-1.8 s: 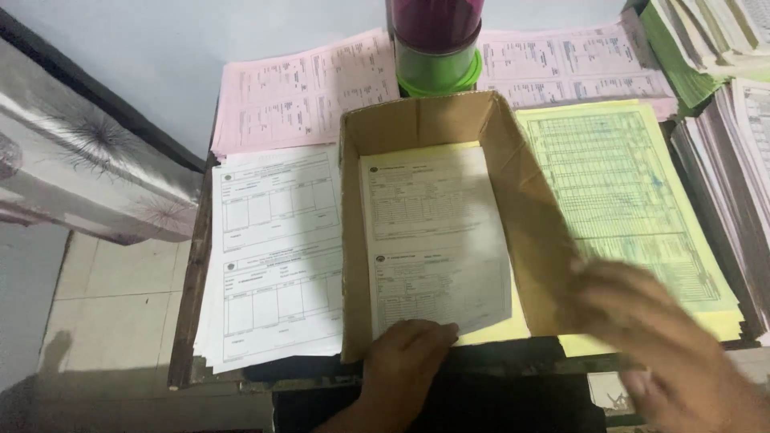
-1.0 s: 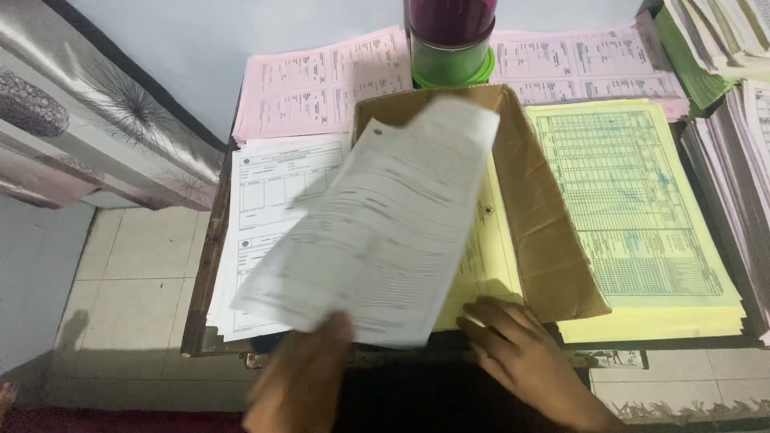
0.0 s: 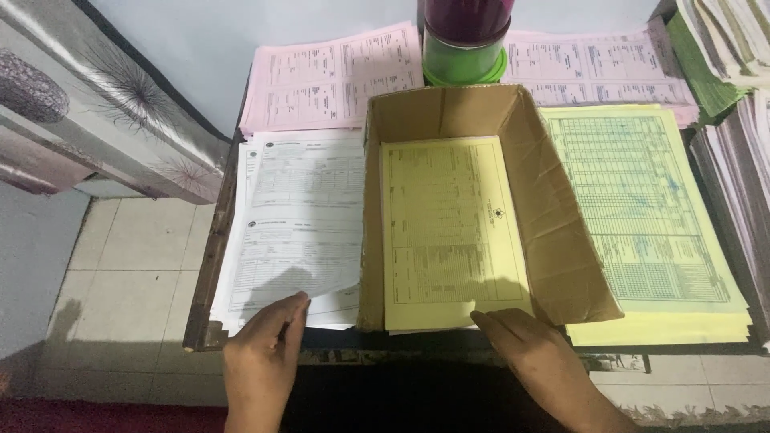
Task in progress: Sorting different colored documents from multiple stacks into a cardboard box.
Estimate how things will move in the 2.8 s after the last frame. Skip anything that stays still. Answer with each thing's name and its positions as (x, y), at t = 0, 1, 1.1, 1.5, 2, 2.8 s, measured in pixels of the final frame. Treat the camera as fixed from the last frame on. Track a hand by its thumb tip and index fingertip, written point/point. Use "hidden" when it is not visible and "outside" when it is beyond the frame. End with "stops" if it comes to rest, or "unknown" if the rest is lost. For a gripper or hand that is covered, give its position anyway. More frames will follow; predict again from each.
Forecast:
white two-part form: (301, 226) (288, 242) stops
yellow landscape form with emblem: (451, 229) (574, 235) (630, 203) (652, 210) (643, 224) (643, 224)
pink two-part form with small boxes: hidden (447, 254) (447, 254) (447, 254) (480, 248) (366, 251)
left hand: (306, 315)/(301, 296) (400, 390)/(391, 383) (436, 410)/(422, 410) (451, 358)/(466, 340) (451, 347)/(462, 334) (333, 392)/(336, 357)
right hand: (504, 342)/(478, 316) (686, 377)/(668, 356) (718, 353)/(712, 339) (720, 322)/(711, 318) (676, 350)/(673, 316) (707, 355)/(693, 319)

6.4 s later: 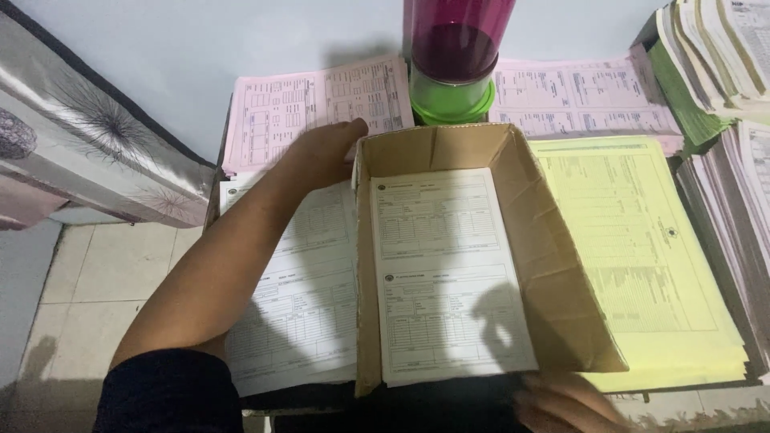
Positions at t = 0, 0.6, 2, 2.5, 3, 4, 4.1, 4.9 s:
pink two-part form with small boxes: (322, 111) (325, 130) stops
white two-part form: (448, 271) (448, 271) (443, 300) (321, 280) (290, 287) stops
yellow four-panel form: hidden hidden (450, 300) (450, 300) (450, 300) (522, 349) (572, 330) (621, 245)
left hand: (357, 167)/(358, 144) (323, 279)/(334, 258) outside (298, 401)/(312, 387) (248, 389)/(258, 366) (288, 407)/(276, 370) (287, 400)/(277, 368) (451, 404)/(465, 385)
right hand: (549, 428)/(536, 389) (487, 385)/(469, 357) outside/(483, 430) (469, 410)/(462, 404) (483, 408)/(460, 383) outside outside/(631, 432) (660, 384)/(650, 342)

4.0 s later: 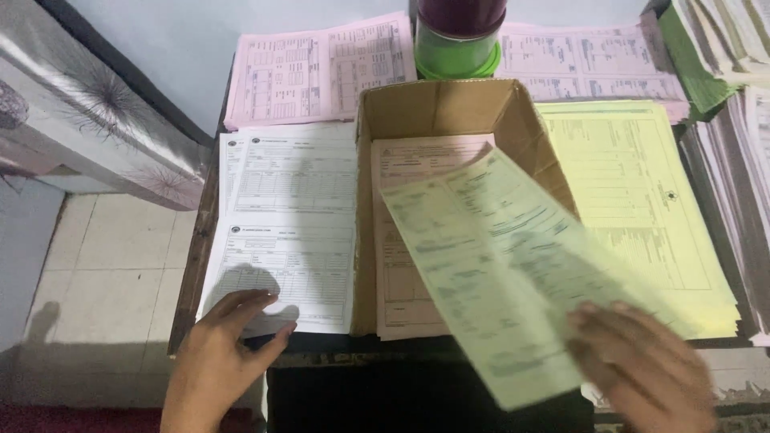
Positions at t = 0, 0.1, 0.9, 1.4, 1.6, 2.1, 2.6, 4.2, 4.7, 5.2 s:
yellow four-panel form: (517, 277) (567, 259) (619, 198) stops
pink form with two tables: (403, 247) (403, 247) (403, 247) (467, 224) (469, 224) (464, 224) (316, 129) (320, 54) stops
left hand: (288, 329)/(276, 296) (287, 321)/(277, 292) (445, 336)/(460, 317) (433, 333)/(458, 313) (442, 328)/(461, 313) (427, 322)/(437, 292) (215, 158)/(238, 169) (324, 114)/(321, 59) (335, 147)/(339, 104) (319, 279)/(316, 249)
right hand: (560, 386)/(562, 346) (617, 397)/(618, 338) (650, 316)/(643, 278) (653, 314)/(645, 277) (648, 315)/(643, 279) (648, 313)/(643, 280) (645, 311)/(638, 279) (742, 324)/(733, 337) (473, 329)/(454, 295) (480, 315)/(469, 302)

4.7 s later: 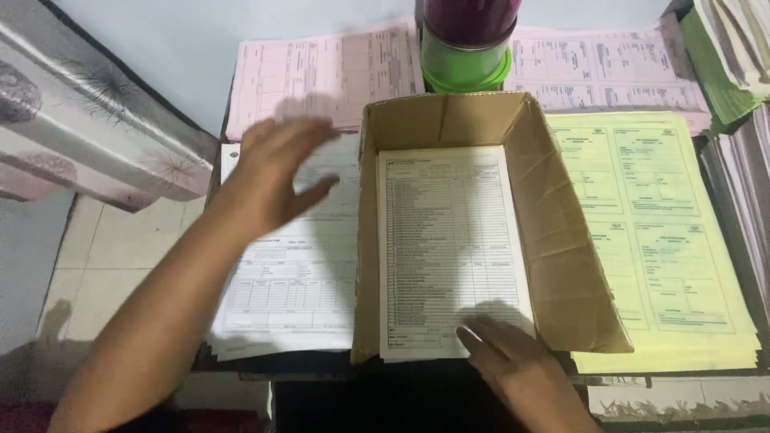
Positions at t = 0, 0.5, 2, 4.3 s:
white checklist form: (451, 250) (452, 252) (279, 253) (282, 274)
left hand: (334, 182)/(339, 139) (316, 325)/(313, 295) (265, 347)/(276, 329) (437, 366)/(448, 348)
right hand: (478, 367)/(459, 333) (486, 357)/(475, 345) (480, 370)/(461, 346) unknown

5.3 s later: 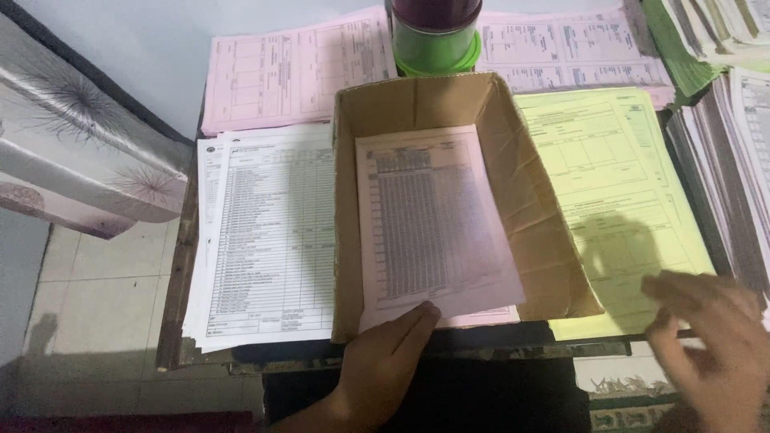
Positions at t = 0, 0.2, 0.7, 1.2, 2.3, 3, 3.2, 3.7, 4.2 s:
pink form with dense grid: (433, 229) (442, 253) (401, 269) (341, 128) (314, 89) (302, 73) (302, 73) (302, 73) hidden
pink form with text sections: (487, 316) (487, 316) (487, 316) (487, 316) (444, 239) (445, 223) (404, 229) (330, 190) (291, 100)
left hand: (426, 340)/(431, 310) (420, 374)/(435, 344) (333, 390)/(334, 373) (213, 140)/(201, 128) (235, 70)/(241, 51) (414, 341)/(417, 262) (426, 364)/(417, 288) (270, 179)/(229, 149) (197, 68)/(154, 20)
right hand: (656, 308)/(642, 290) (593, 321)/(593, 306) (502, 302)/(492, 290) (426, 281)/(422, 249) (479, 366)/(464, 328) (457, 345)/(457, 332) (438, 367)/(434, 341) (423, 353)/(418, 322) (447, 361)/(445, 332)

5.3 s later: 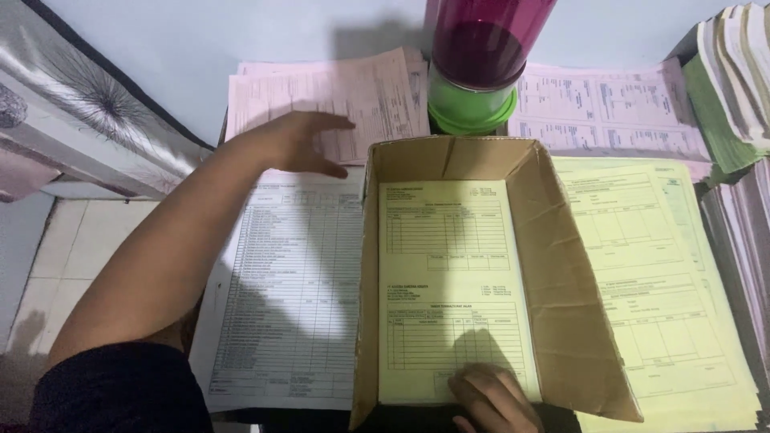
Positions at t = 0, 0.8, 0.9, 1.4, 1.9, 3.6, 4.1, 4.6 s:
yellow two-part lined form: (452, 284) (452, 284) (452, 284) (452, 284) (452, 284) (609, 264) (627, 261) (643, 257)
left hand: (343, 173)/(352, 123) (327, 160)/(305, 100) (309, 128)/(253, 89) (285, 134)/(230, 76) (309, 165)/(292, 90) (442, 361)/(454, 339) (437, 371)/(452, 354) (426, 370)/(438, 350)
right hand: (447, 407)/(452, 382) (445, 401)/(450, 381) (446, 401)/(450, 381) (447, 399)/(450, 382) (445, 394)/(450, 381) (690, 386)/(671, 358) unknown

